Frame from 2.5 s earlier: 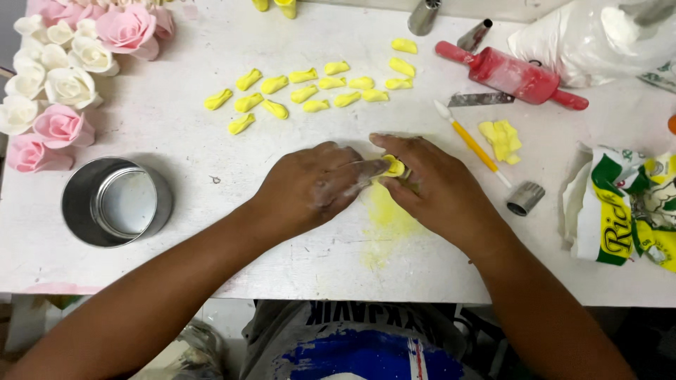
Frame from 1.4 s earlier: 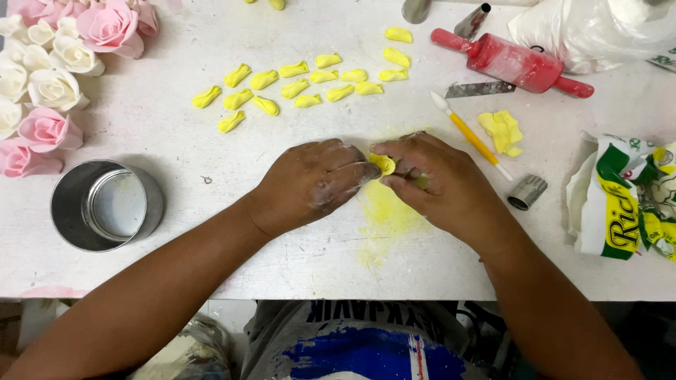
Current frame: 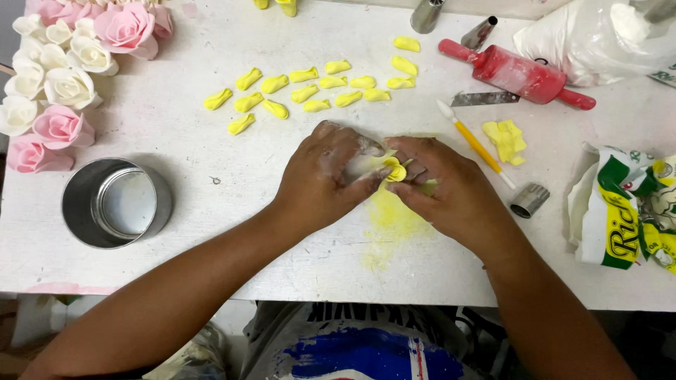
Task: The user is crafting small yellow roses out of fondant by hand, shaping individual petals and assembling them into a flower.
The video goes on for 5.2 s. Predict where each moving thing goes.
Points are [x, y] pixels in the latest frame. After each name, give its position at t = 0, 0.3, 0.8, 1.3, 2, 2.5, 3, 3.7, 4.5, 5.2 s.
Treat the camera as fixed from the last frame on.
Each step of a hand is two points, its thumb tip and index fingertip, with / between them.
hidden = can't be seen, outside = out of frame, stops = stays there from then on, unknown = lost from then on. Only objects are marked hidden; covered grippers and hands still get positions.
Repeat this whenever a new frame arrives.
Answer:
small yellow fondant rose: [394, 170] [393, 169] [393, 166] [393, 168] [394, 169] [392, 169] [369, 53] outside stops
left hand: [374, 175]/[371, 153] [373, 177]/[367, 156] [374, 176]/[366, 157] [373, 174]/[368, 155] [358, 169]/[356, 149] [351, 166]/[354, 148] [350, 168]/[351, 139] [333, 174]/[350, 150] [327, 171]/[346, 148] [330, 172]/[347, 146]
right hand: [400, 187]/[393, 146] [398, 188]/[392, 145] [401, 178]/[393, 143] [403, 174]/[391, 145] [401, 189]/[388, 141] [395, 188]/[384, 145] [361, 73]/[360, 12] [305, 14]/outside [308, 16]/outside [313, 18]/outside

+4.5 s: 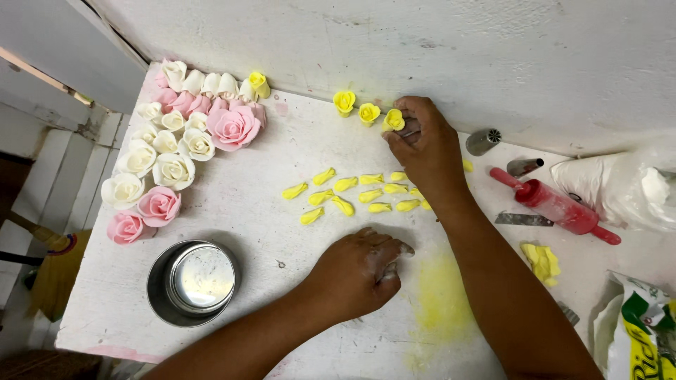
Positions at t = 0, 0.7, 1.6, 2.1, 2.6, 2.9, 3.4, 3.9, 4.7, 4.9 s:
left hand: [386, 272]/[406, 254] [389, 274]/[407, 252] [378, 173]/[372, 158] [390, 166]/[384, 149] [393, 164]/[386, 153] [394, 165]/[387, 152] [390, 158]/[381, 134] [392, 160]/[383, 131] [393, 162]/[383, 139] [393, 161]/[384, 137]
right hand: [386, 135]/[396, 108] [390, 137]/[402, 106] [395, 133]/[406, 104] [399, 134]/[413, 106] [413, 131]/[416, 105] [414, 130]/[417, 108] [413, 129]/[418, 105] [410, 130]/[414, 105] stops

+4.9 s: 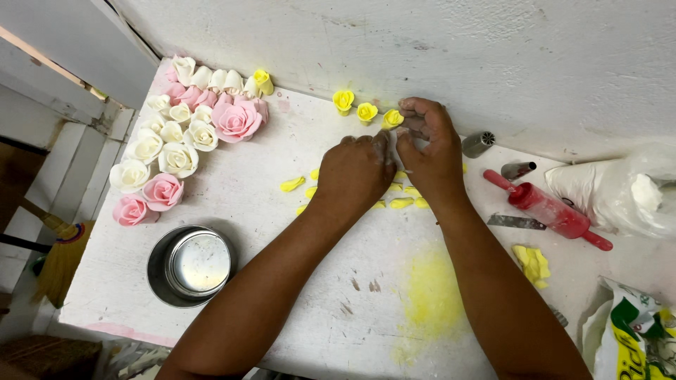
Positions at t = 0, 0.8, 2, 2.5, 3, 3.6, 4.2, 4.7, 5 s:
left hand: [388, 162]/[380, 138] [394, 160]/[384, 136] [397, 158]/[388, 145] [379, 117]/[371, 106] [377, 109]/[369, 123] [381, 105]/[374, 119] [381, 102]/[374, 117] [382, 105]/[372, 121] [380, 101]/[373, 111]
right hand: [400, 132]/[406, 104] [403, 129]/[410, 103] [407, 128]/[414, 103] [417, 126]/[410, 109] [412, 131]/[397, 111] [410, 132]/[395, 110] [407, 131]/[394, 110] [404, 132]/[392, 114] [409, 129]/[399, 106]

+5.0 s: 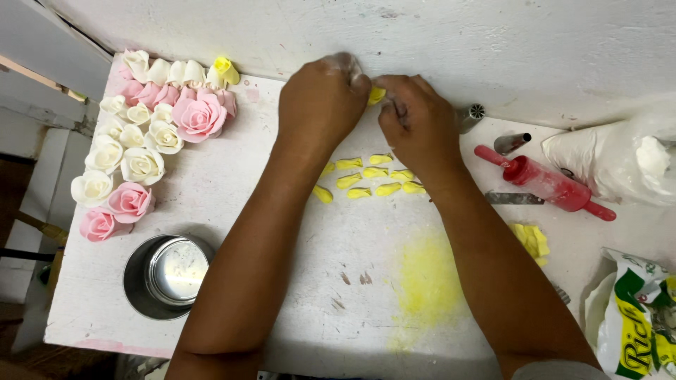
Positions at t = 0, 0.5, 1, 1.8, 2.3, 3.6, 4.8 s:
left hand: [356, 78]/[351, 90] [351, 87]/[353, 91] [346, 95]/[360, 93] [349, 97]/[353, 96] [344, 100]/[350, 98] [340, 98]/[346, 102] [365, 260]/[387, 236]
right hand: [391, 107]/[378, 82] [406, 105]/[396, 90] [405, 108]/[391, 88] [403, 108]/[391, 89] [403, 107]/[392, 88] [400, 107]/[389, 88] [382, 136]/[360, 95]

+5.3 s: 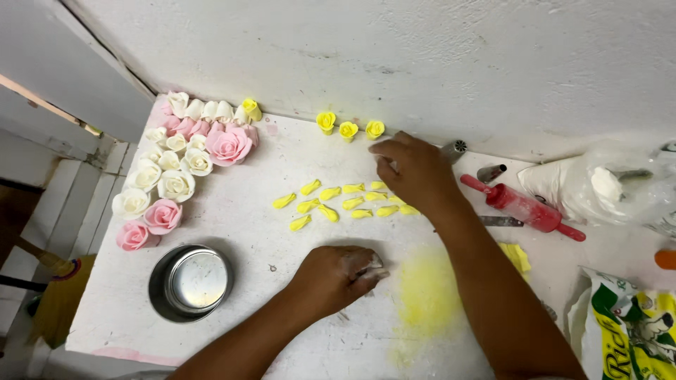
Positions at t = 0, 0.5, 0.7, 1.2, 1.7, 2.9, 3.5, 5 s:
lump of yellow fondant scraps: [515, 260] [515, 260] [515, 260] [495, 263] hidden hidden [431, 287] hidden
left hand: [383, 274]/[368, 275] [385, 282]/[387, 263] [385, 283]/[388, 261] [435, 314]/[432, 278] [432, 322]/[429, 312] [432, 326]/[427, 327] [424, 286]/[428, 261] [420, 294]/[413, 278]
right hand: [382, 161]/[371, 151] [534, 248]/[533, 236] [567, 305]/[564, 288] [506, 267]/[507, 245] [457, 285]/[440, 244] [443, 323]/[453, 249] [495, 254]/[482, 203] [410, 274]/[426, 221]

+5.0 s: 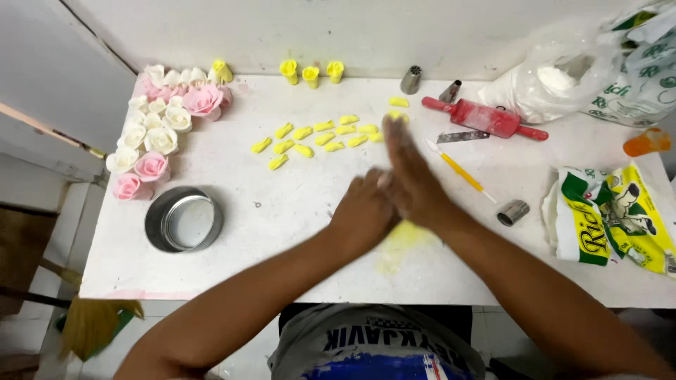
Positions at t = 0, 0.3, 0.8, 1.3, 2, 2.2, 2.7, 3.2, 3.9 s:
lump of yellow fondant scraps: hidden hidden hidden [413, 189] [409, 194] [407, 196] [411, 200] [414, 205] [403, 203]
left hand: [398, 211]/[392, 200] [390, 206]/[391, 188] [411, 199]/[400, 189] [402, 200]/[395, 149] [394, 233]/[390, 226] [404, 209]/[388, 170] [401, 209]/[388, 202] [417, 228]/[406, 201] [393, 209]/[388, 186]
right hand: [377, 178]/[383, 125] [415, 147]/[429, 121] [392, 160]/[408, 110] [478, 133]/[465, 110] [397, 205]/[411, 141] [471, 141]/[457, 118] [377, 170]/[389, 120] [473, 158]/[466, 128] [434, 144]/[436, 116]

